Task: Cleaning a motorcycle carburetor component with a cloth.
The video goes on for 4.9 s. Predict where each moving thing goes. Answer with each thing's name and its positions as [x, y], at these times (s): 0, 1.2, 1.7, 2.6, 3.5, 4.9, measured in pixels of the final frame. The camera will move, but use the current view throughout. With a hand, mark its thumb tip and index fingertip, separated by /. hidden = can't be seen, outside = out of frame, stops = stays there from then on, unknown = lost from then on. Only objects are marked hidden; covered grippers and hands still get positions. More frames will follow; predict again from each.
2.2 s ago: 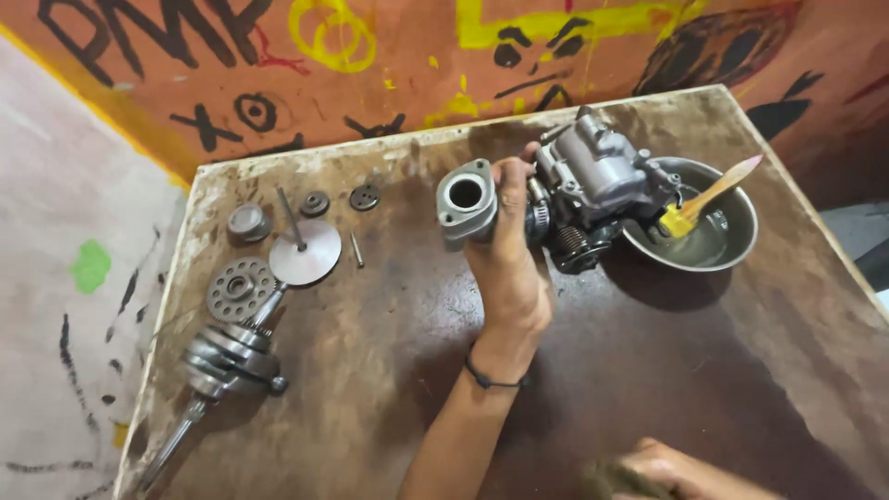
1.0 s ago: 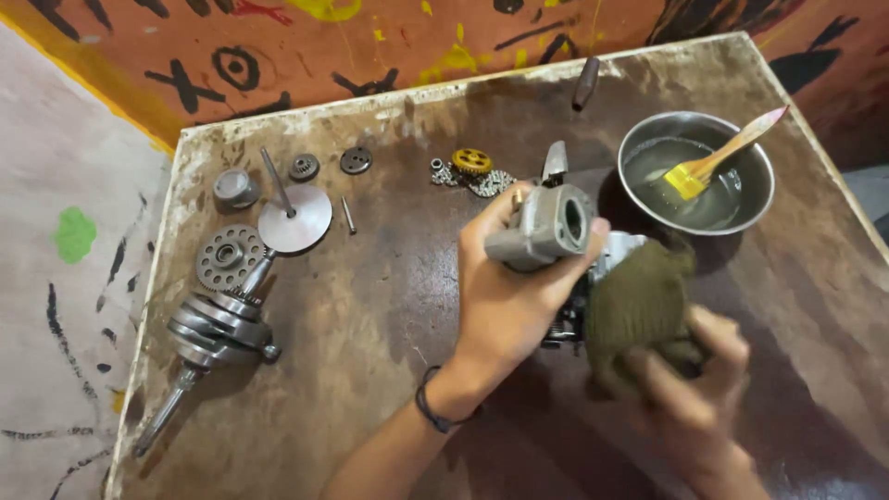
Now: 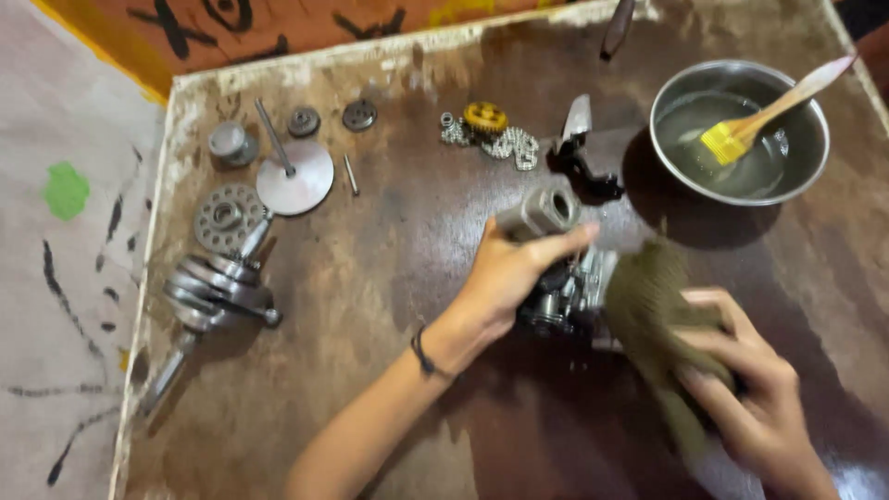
silver metal carburetor: [563, 271] [557, 283] [562, 284] [561, 291] [561, 299] [563, 289]
olive green cloth: [660, 326] [601, 280] [601, 274] [633, 308] [626, 302] [623, 310]
left hand: [590, 231]/[575, 236] [583, 291]/[564, 262] [578, 298]/[560, 263] [578, 298]/[561, 269] [575, 306]/[562, 275] [579, 296]/[564, 266]
right hand: [687, 377]/[671, 346] [589, 301]/[610, 284] [595, 286]/[612, 268] [610, 352]/[604, 290] [609, 334]/[600, 279] [609, 351]/[595, 294]

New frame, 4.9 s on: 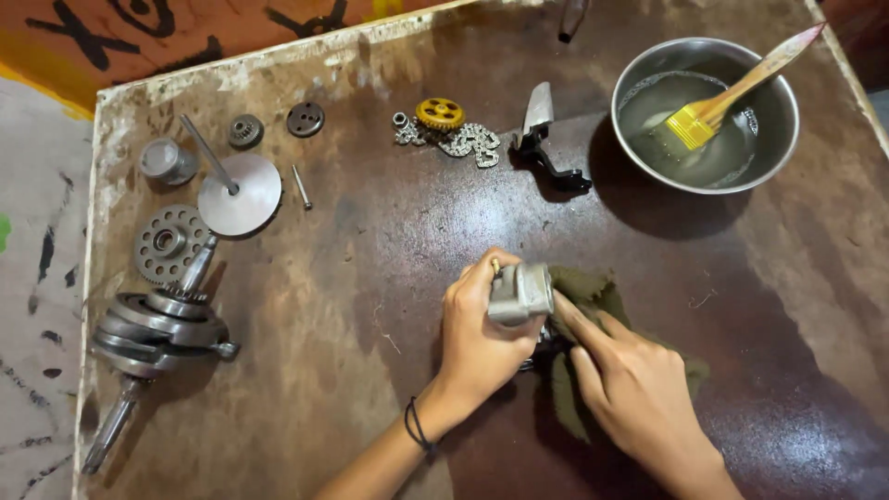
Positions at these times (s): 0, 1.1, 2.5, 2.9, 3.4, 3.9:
silver metal carburetor: [524, 299] [531, 287] [526, 321] [526, 319] [537, 315] [529, 329]
olive green cloth: [590, 312] [594, 304] [620, 355] [644, 367] [642, 370] [666, 363]
left hand: [541, 304]/[523, 275] [548, 293]/[524, 266] [532, 341]/[529, 294] [539, 342]/[538, 300] [549, 337]/[547, 300] [531, 354]/[558, 301]
right hand: [579, 356]/[560, 297] [603, 328]/[567, 278] [636, 358]/[604, 315] [593, 405]/[566, 365] [593, 402]/[571, 365] [668, 336]/[646, 301]

